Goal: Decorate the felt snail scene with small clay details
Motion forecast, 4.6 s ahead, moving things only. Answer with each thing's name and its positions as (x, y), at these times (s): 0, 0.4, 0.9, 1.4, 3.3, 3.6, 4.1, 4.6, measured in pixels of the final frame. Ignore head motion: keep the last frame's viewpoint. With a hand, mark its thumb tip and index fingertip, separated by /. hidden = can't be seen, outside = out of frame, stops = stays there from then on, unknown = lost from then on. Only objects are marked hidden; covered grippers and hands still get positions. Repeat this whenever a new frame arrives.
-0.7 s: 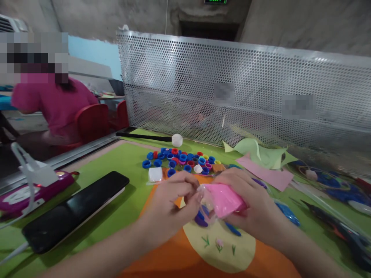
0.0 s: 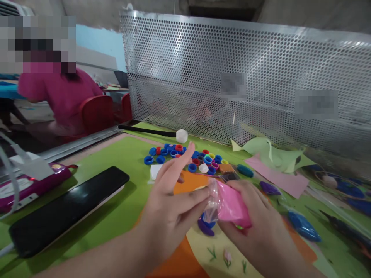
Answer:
pink clay packet: (228, 204) (229, 210) (230, 220) (234, 217) (198, 224) (171, 220) (178, 218) (178, 218)
left hand: (202, 194)/(216, 189) (202, 192)/(217, 188) (208, 194)/(212, 197) (202, 189)/(206, 192) (202, 183)/(199, 179) (199, 183)/(204, 176) (206, 192)/(212, 180) (219, 216)/(231, 200)
right hand: (225, 207)/(223, 189) (227, 212)/(221, 197) (226, 219)/(216, 207) (228, 213)/(223, 205) (207, 232)/(192, 206) (182, 224)/(181, 189) unknown

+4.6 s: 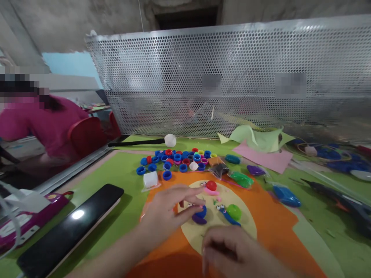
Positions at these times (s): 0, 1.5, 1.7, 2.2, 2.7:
left hand: (200, 205)/(207, 189) (199, 212)/(210, 203) (200, 210)/(210, 201) (198, 207)/(203, 203) (197, 207)/(200, 205)

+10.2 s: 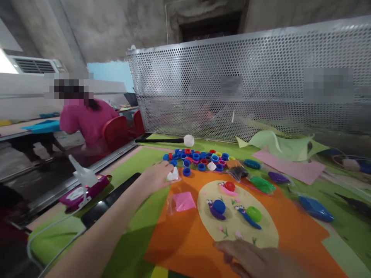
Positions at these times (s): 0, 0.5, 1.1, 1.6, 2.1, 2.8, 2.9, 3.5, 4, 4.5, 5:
pink clay packet: (182, 202) (180, 200) (199, 186) (214, 175) stops
white clay packet: (173, 175) (176, 173) (171, 166) (188, 160) (227, 189) (239, 210) (240, 217) (245, 214) (242, 219) stops
left hand: (173, 179)/(173, 172) (178, 180)/(177, 173) (180, 181)/(179, 174) (175, 167)/(177, 167) (219, 194)/(201, 200) (236, 223)/(222, 231) (236, 225)/(220, 231) (216, 206)/(226, 207) (218, 207)/(225, 215) (215, 208)/(226, 214) (221, 208)/(230, 215)

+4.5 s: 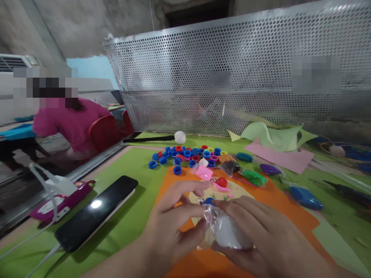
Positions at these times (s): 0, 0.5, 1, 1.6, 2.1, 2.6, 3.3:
white clay packet: (227, 228) (227, 228) (225, 227) (226, 227) (218, 205) (196, 187) (177, 172)
small white clay piece: hidden hidden hidden hidden (188, 189) (183, 170) (205, 197)
left hand: (200, 213)/(212, 221) (207, 214)/(216, 220) (205, 222)/(209, 226) (207, 225)/(200, 217) (189, 192)/(185, 193) (180, 172)/(185, 168) (201, 198)/(212, 190)
right hand: (223, 236)/(218, 211) (218, 240)/(216, 210) (220, 236)/(216, 210) (222, 236)/(218, 208) (218, 212)/(209, 189) (179, 179)/(175, 171) (202, 198)/(197, 205)

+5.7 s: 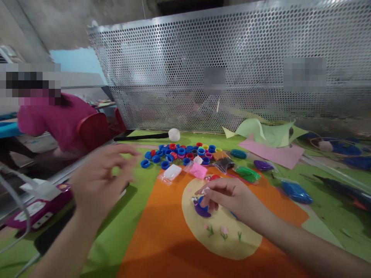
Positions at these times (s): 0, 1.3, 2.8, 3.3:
small white clay piece: (206, 188) (203, 200) (229, 180) (236, 185)
left hand: (140, 156)/(137, 165) (190, 199)/(191, 199) (190, 209)/(200, 204) (202, 224)/(209, 225)
right hand: (203, 192)/(200, 199) (204, 196)/(202, 205) (227, 172)/(231, 194) (209, 203)/(224, 201)

